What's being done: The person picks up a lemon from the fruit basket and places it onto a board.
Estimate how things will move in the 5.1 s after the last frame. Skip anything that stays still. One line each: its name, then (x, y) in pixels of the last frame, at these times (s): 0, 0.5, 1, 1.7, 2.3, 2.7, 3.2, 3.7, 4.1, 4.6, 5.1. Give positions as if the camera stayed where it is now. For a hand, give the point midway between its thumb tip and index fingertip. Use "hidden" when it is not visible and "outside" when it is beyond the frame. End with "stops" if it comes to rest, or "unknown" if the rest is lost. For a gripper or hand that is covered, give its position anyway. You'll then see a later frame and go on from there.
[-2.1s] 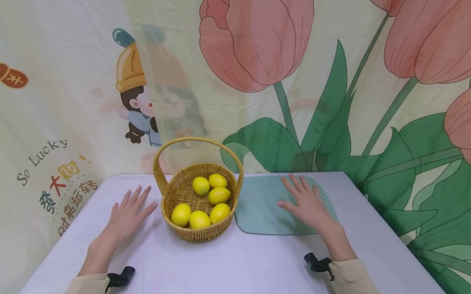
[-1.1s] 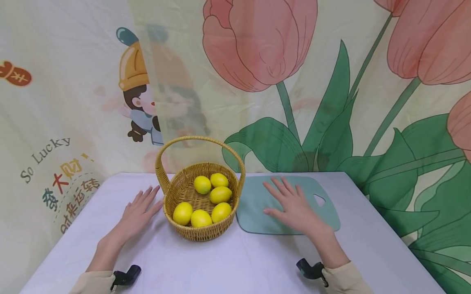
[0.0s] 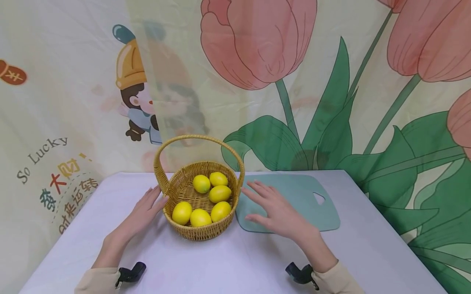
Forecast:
yellow lemon: (221, 212) (221, 212) (221, 212) (221, 212) (221, 212) (221, 212) (221, 212) (221, 212) (214, 212) stops
right hand: (242, 204) (234, 208) (222, 210) (212, 209) (206, 210) (207, 210) (206, 209) (208, 209) (207, 214) (207, 214) (207, 211)

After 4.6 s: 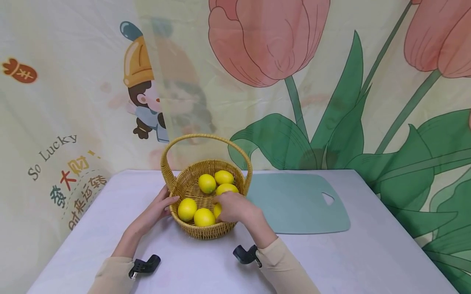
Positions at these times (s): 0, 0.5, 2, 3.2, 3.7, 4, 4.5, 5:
yellow lemon: (219, 212) (218, 209) (239, 187) (268, 168) (266, 172) (262, 175) (258, 180) (255, 185)
right hand: (214, 213) (214, 210) (232, 188) (262, 167) (260, 171) (257, 173) (252, 178) (249, 183)

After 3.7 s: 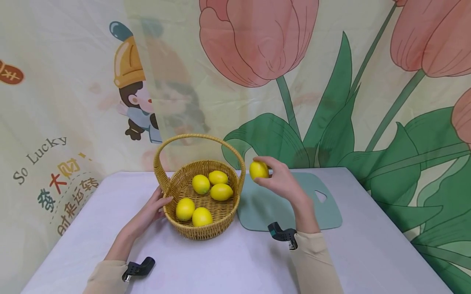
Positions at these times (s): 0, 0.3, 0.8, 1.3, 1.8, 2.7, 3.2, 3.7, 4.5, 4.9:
yellow lemon: (258, 171) (255, 174) (251, 179) (248, 184) stops
right hand: (253, 170) (250, 172) (246, 178) (243, 182) (243, 184) (245, 183) (247, 181) (251, 174) (251, 164) (246, 162)

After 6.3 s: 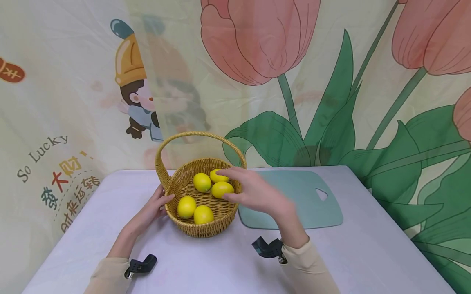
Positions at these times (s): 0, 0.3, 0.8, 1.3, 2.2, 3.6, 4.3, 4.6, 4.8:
yellow lemon: (203, 216) (203, 216) (203, 216) (203, 216) (204, 212) (206, 211) (205, 207) (207, 204) (210, 202)
right hand: (218, 187) (208, 197) (201, 206) (200, 211) (198, 212) (200, 213) (200, 210) (201, 206) (203, 204)

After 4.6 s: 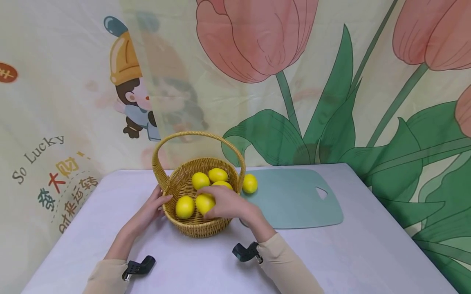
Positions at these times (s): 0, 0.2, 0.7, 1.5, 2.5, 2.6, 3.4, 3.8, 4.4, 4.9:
yellow lemon: (205, 204) (208, 202) (217, 194) (232, 179) (256, 166) (256, 166) (262, 164) (263, 168) (264, 174) (264, 180)
right hand: (199, 207) (202, 205) (211, 197) (226, 181) (250, 166) (251, 165) (256, 164) (257, 167) (259, 174) (260, 180)

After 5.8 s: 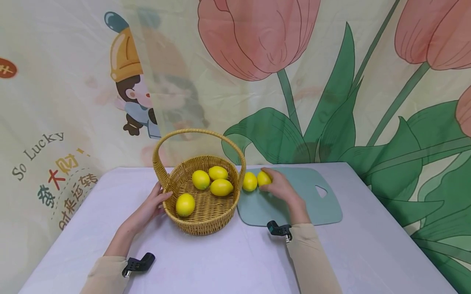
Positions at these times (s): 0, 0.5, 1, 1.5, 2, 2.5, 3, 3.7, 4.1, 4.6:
right hand: (260, 178) (261, 177) (263, 174) (265, 170) (263, 165) (257, 161) (243, 164) (235, 167) (220, 176) (206, 188)

